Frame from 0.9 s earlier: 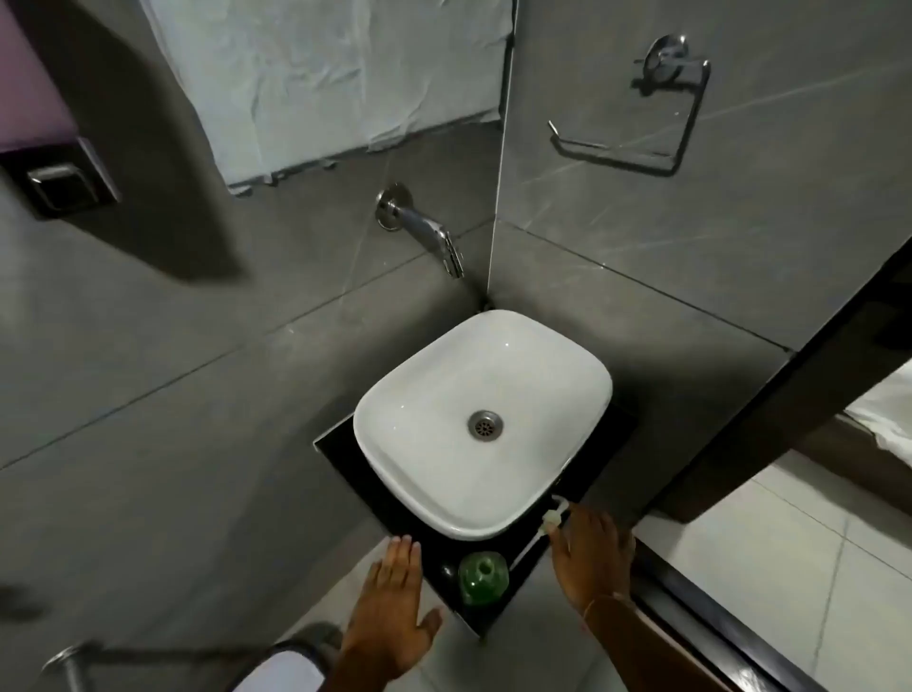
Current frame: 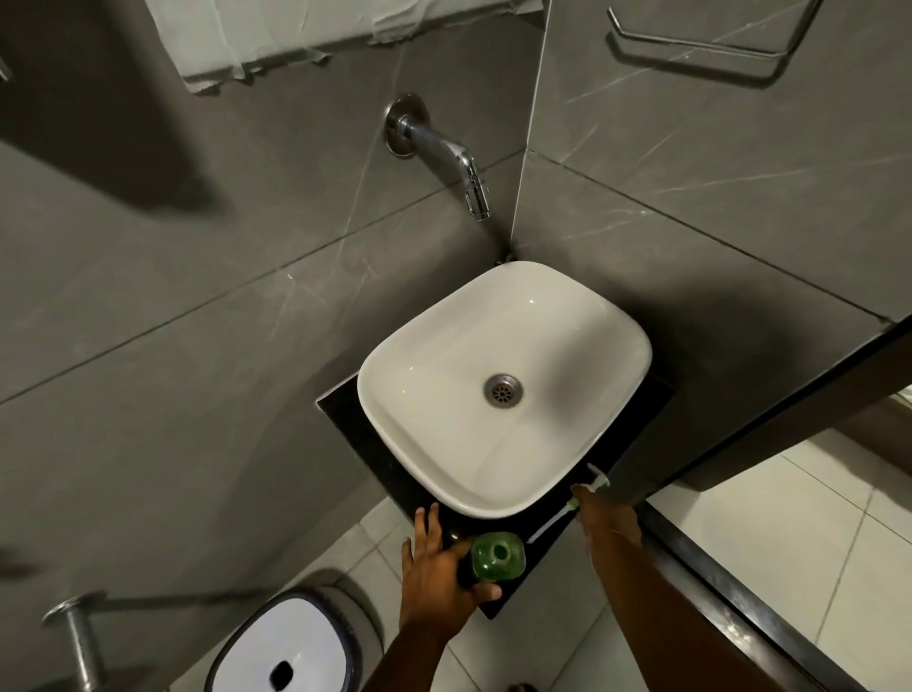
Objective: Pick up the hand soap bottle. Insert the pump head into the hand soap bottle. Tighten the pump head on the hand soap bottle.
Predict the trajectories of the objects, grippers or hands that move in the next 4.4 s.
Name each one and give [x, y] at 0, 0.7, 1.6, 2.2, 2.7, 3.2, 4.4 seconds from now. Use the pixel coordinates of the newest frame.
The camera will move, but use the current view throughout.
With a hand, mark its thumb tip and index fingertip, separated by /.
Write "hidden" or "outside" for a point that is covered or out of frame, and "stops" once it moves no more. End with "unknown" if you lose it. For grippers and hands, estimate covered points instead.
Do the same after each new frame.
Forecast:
white pump head with tube: [583, 494] [517, 537] [498, 548] [497, 547] [499, 543] [496, 550] [503, 545]
left hand: [503, 594]/[484, 539] [500, 592]/[484, 533] [492, 590]/[478, 535] [494, 587]/[479, 538] [494, 585]/[479, 534] [497, 588]/[479, 536] [487, 586]/[477, 541]
right hand: [575, 484]/[581, 511] [504, 562]/[524, 539] [481, 574]/[498, 539] [493, 561]/[496, 536] [484, 568]/[504, 559] [503, 562]/[495, 533] [475, 567]/[504, 552]

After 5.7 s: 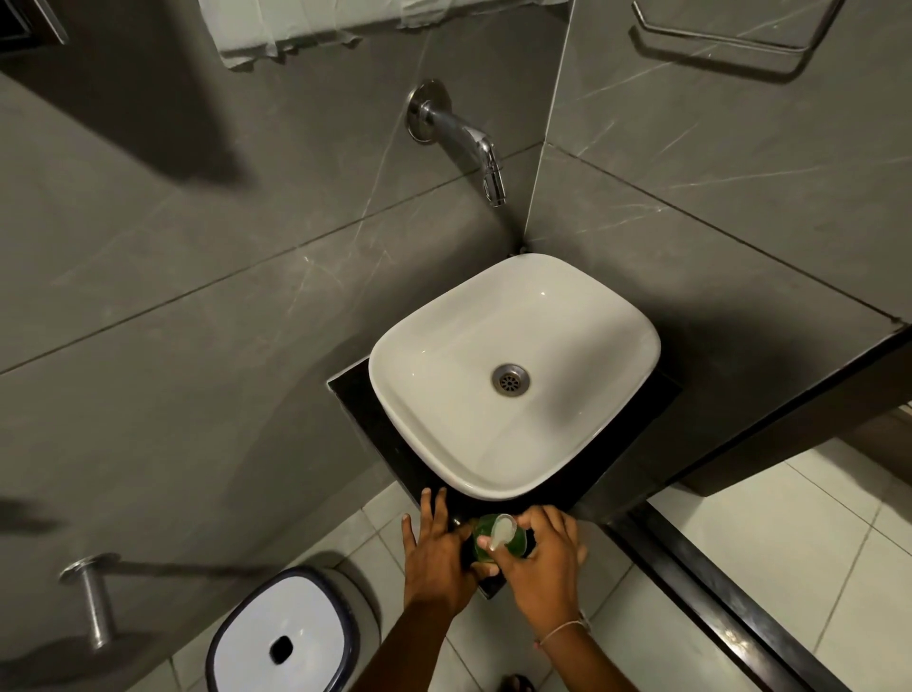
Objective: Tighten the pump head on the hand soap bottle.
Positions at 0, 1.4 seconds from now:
right hand: [483, 549]/[510, 537] [511, 522]/[494, 512]

